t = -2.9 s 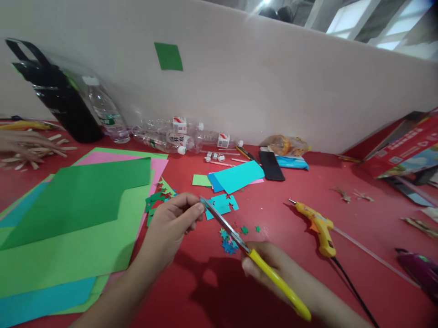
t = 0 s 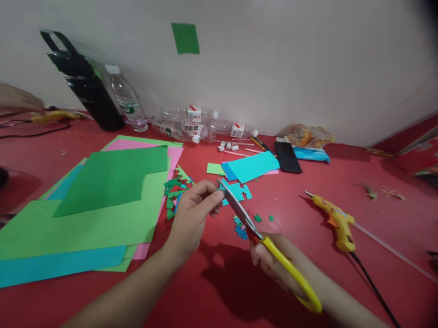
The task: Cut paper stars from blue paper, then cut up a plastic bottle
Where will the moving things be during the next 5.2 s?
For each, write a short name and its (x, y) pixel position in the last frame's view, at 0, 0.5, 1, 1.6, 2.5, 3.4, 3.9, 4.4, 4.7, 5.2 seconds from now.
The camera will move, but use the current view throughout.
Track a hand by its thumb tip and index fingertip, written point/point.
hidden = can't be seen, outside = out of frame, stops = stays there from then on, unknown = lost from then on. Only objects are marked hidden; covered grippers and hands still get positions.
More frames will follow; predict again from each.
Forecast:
yellow-handled scissors: (259, 235) (268, 213) (267, 209) (263, 208) (275, 203) (281, 211) (265, 229) (265, 230) (266, 233) (266, 234)
small light blue paper star: (222, 186) (230, 196) (251, 227) (252, 234) stops
light blue paper piece with star cutouts: (236, 193) (236, 193) (236, 193) (235, 197) (236, 191) (214, 174) (212, 176) (200, 172) (210, 176) (214, 181)
left hand: (224, 193)/(219, 201) (233, 201)/(229, 209) (255, 227)/(250, 239) (225, 206)/(229, 196) (233, 200)/(222, 182) (225, 183)/(221, 187) (221, 187)/(222, 192) (211, 178)/(209, 182) (221, 186)/(221, 192) (223, 190)/(222, 198)
right hand: (255, 242)/(261, 265) (258, 214)/(262, 232) (250, 224)/(255, 231) (251, 221)/(265, 228) (258, 210)/(264, 218) (267, 223)/(270, 232) (255, 244)/(269, 248) (262, 250)/(269, 252) (261, 250)/(268, 253) (259, 248)/(269, 255)

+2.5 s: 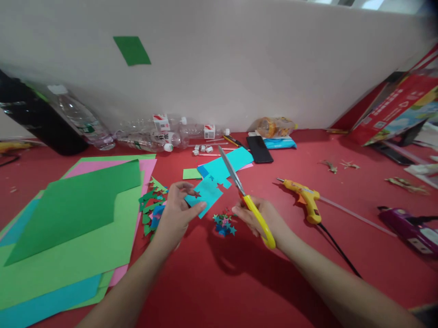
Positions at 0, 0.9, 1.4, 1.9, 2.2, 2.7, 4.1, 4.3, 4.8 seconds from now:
yellow-handled scissors: (245, 197) (248, 203) (236, 223) (235, 225) (235, 227) stops
light blue paper piece with star cutouts: (206, 194) (176, 183) (173, 185) (161, 184) (172, 186) (176, 189) stops
left hand: (206, 203)/(193, 188) (191, 189)/(188, 193) (187, 193)/(189, 198) (174, 187)/(174, 191) (186, 193)/(188, 199) (188, 196)/(188, 204) stops
right hand: (230, 207)/(238, 213) (234, 218)/(242, 225) (225, 240)/(244, 240) (228, 245)/(243, 244) (226, 245)/(242, 246) (226, 244)/(243, 247) (224, 239)/(246, 246) stops

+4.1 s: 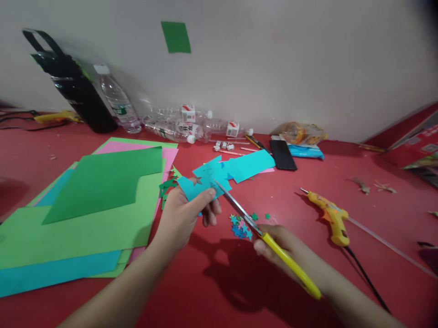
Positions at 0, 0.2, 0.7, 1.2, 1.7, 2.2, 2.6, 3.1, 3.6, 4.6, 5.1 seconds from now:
light blue paper piece with star cutouts: (206, 180) (206, 180) (206, 181) (207, 183) (208, 186) (209, 189) (210, 189) (211, 190) (211, 190) (211, 176) (213, 173)
left hand: (216, 190)/(214, 200) (216, 191)/(214, 201) (216, 190)/(215, 199) (216, 189)/(210, 190) (217, 189)/(209, 199) (218, 191)/(213, 201) (218, 191)/(215, 202) (220, 191)/(214, 202) (221, 192)/(213, 199) (211, 182)/(205, 190) (214, 185)/(216, 194)
right hand: (250, 242)/(269, 253) (248, 243)/(266, 253) (247, 241)/(264, 251) (254, 238)/(259, 255) (257, 241)/(255, 258) (247, 246)/(256, 264) (248, 241)/(248, 266) (247, 242)/(249, 267) (247, 244)/(248, 267) (249, 237)/(258, 257) (248, 233)/(254, 255)

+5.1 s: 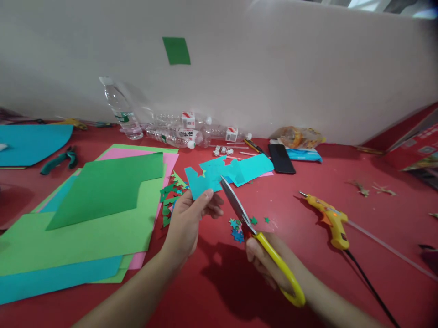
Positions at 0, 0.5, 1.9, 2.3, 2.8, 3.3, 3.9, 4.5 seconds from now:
left hand: (214, 190)/(215, 198) (209, 191)/(208, 197) (207, 192)/(205, 201) (207, 193)/(206, 200) (208, 193)/(204, 202) (207, 193)/(204, 203) (208, 192)/(206, 202) (213, 192)/(212, 203)
right hand: (247, 237)/(254, 259) (246, 249)/(255, 266) (254, 255)/(263, 270) (254, 252)/(258, 271) (255, 252)/(266, 271) (254, 250)/(263, 269) (255, 249)/(265, 268) (252, 247)/(254, 266)

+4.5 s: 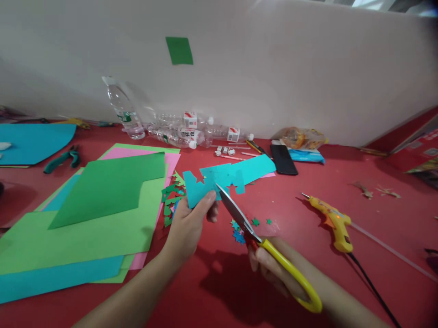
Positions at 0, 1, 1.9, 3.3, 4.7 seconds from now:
left hand: (215, 193)/(214, 204) (215, 194)/(217, 209) (214, 192)/(214, 204) (210, 194)/(208, 202) (210, 191)/(206, 200)
right hand: (255, 249)/(256, 268) (246, 248)/(250, 275) (252, 248)/(260, 271) (257, 256)/(262, 273) (251, 251)/(262, 272)

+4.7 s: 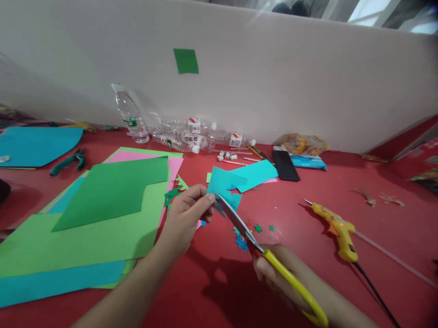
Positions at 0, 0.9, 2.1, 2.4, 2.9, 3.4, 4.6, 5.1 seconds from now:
left hand: (214, 195)/(210, 205) (215, 195)/(211, 205) (223, 200)/(220, 215) (222, 202)/(219, 215) (222, 201)/(220, 216) (222, 202)/(219, 214) (214, 192)/(213, 200) (210, 191)/(208, 198)
right hand: (255, 258)/(266, 280) (255, 257)/(269, 277) (258, 258)/(257, 277) (257, 255)/(261, 277) (258, 254)/(264, 277) (257, 253)/(264, 275) (247, 258)/(262, 276) (251, 262)/(266, 280)

